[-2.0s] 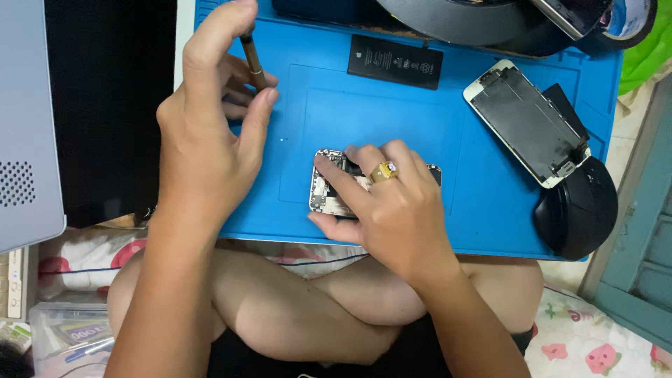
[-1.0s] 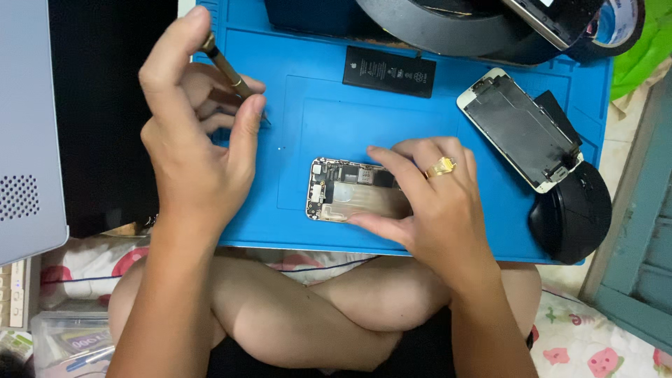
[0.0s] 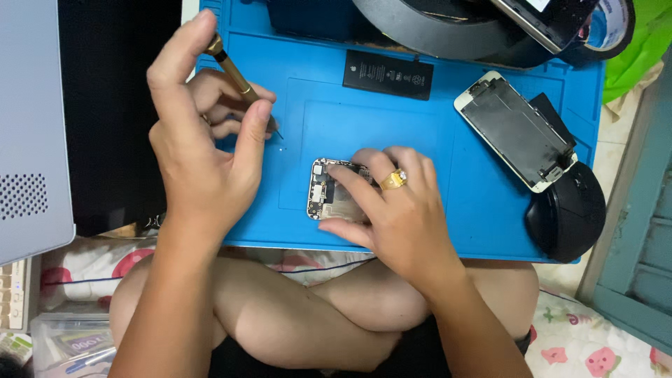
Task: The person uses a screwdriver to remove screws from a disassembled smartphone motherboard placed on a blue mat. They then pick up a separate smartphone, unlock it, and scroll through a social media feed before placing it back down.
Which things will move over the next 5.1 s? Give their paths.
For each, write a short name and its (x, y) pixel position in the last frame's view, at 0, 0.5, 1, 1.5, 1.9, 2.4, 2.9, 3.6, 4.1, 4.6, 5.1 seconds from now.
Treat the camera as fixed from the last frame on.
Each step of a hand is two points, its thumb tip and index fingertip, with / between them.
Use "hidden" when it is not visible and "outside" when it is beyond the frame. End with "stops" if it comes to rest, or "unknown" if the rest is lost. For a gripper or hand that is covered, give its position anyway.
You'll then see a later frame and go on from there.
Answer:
brass precision screwdriver: (243, 86) (248, 89) (246, 89) (243, 89) (301, 154) (305, 161) (296, 149) (230, 108) (217, 107) (229, 110) (237, 110)
black phone battery: (387, 75) (387, 75) (387, 75) (387, 75) (387, 75) (387, 75) (387, 75) (387, 75) (391, 82) (397, 94) (377, 178)
left hand: (263, 102)/(201, 30) (266, 103)/(208, 30) (263, 103)/(206, 32) (252, 112)/(235, 49) (325, 185)/(321, 165) (321, 190)/(290, 192) (321, 173)/(321, 160) (264, 120)/(271, 113) (252, 117)/(256, 117) (261, 123)/(262, 125) (269, 126)/(272, 124)
right hand: (317, 231)/(333, 171) (315, 229)/(332, 172) (314, 225)/(331, 170) (372, 233)/(395, 159) (376, 236)/(390, 180) (377, 235)/(389, 193) (379, 233)/(382, 167) (398, 118)/(410, 72) (399, 109)/(413, 75) (403, 124)/(422, 85) (391, 204)/(403, 169)

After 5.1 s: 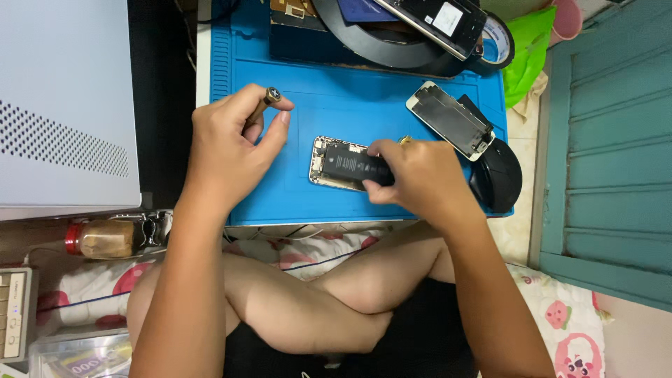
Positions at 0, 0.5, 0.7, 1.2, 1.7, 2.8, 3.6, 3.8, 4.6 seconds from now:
brass precision screwdriver: (260, 108) (264, 110) (264, 110) (256, 112) (258, 111) (253, 98) (242, 95) (252, 99) (304, 125)
left hand: (283, 119)/(286, 118) (287, 121)/(289, 120) (283, 117)/(289, 116) (246, 87)/(271, 111) (246, 86)/(258, 110) (274, 100)/(257, 95) (265, 94)/(244, 91) (275, 101)/(257, 95) (321, 128)/(305, 121)
right hand: (372, 186)/(378, 156) (366, 192)/(373, 164) (377, 189)/(390, 157) (342, 206)/(351, 141) (344, 193)/(342, 148) (387, 135)/(374, 136) (384, 136)/(372, 138) (384, 137)/(372, 138) (340, 157)/(349, 152)

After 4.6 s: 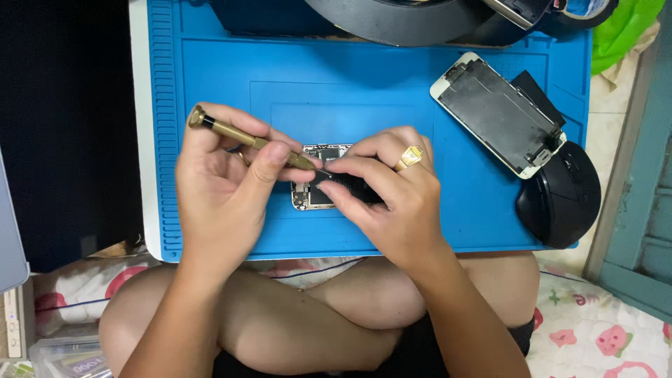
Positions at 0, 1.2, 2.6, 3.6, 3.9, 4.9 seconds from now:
brass precision screwdriver: (257, 143) (262, 145) (270, 153) hidden hidden hidden
opened smartphone chassis: (355, 176) (355, 176) (358, 165) (360, 163) (359, 163) (351, 162)
black phone battery: (353, 188) (353, 188) (349, 177) (348, 176) (346, 175) (341, 172)
left hand: (283, 147)/(259, 136) (288, 149)/(264, 138) (296, 175)/(246, 130) (294, 173)/(289, 166) (298, 174)/(283, 167) (294, 181)/(298, 174)
right hand: (319, 179)/(331, 173) (328, 173)/(338, 180) (307, 197)/(324, 157) (306, 196)/(312, 166) (305, 197)/(312, 167) (310, 195)/(315, 164)

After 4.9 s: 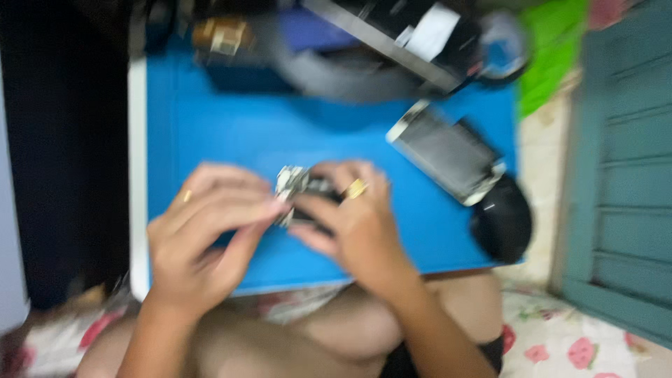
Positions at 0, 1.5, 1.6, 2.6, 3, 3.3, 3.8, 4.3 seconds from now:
brass precision screwdriver: hidden (162, 208) (170, 215) outside outside outside (75, 191) (154, 162)
opened smartphone chassis: (323, 200) (335, 208) stops
black phone battery: (315, 209) (329, 213) stops
left hand: (274, 218)/(278, 211) (179, 203)/(104, 161) (186, 208)/(115, 168) unknown
right hand: (288, 231)/(292, 202) (662, 321)/outside outside unknown

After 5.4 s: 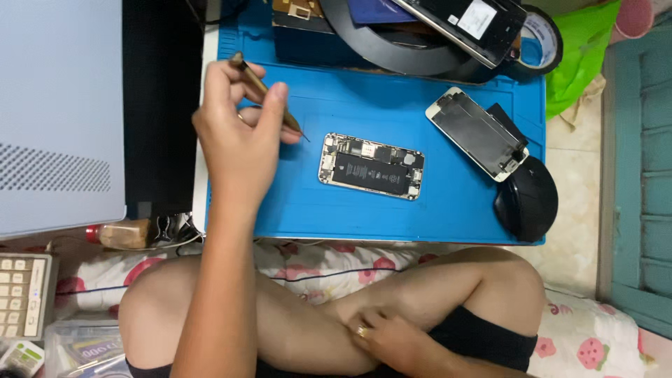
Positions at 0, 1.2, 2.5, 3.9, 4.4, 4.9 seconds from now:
brass precision screwdriver: (268, 97) (264, 109) (311, 140) hidden hidden hidden
black phone battery: (371, 174) (371, 174) (353, 171) stops
left hand: (278, 89)/(257, 88) (280, 100)/(253, 102) (323, 158)/(296, 118) (346, 163)/(342, 144) (349, 160)/(347, 147) (342, 154)/(342, 148)
right hand: (369, 346)/(354, 338) (384, 344)/(379, 338) (329, 199)/(340, 142) (336, 181)/(343, 152) (335, 184)/(341, 151) (335, 186)/(341, 151)

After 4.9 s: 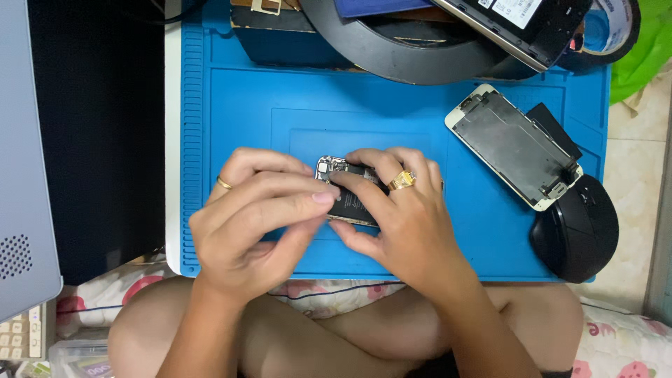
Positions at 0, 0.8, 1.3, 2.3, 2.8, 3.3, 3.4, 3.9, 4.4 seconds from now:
opened smartphone chassis: (378, 193) (377, 193) (377, 194) (355, 238) (376, 226) stops
black phone battery: (357, 204) (357, 206) (358, 207) (349, 246) (373, 234) stops
left hand: (326, 207)/(323, 206) (334, 214)/(331, 206) (336, 216)/(332, 207) (262, 174)/(261, 155) unknown
right hand: (328, 223)/(335, 182) (328, 222)/(333, 182) (330, 217)/(333, 181) (339, 253)/(328, 248) unknown

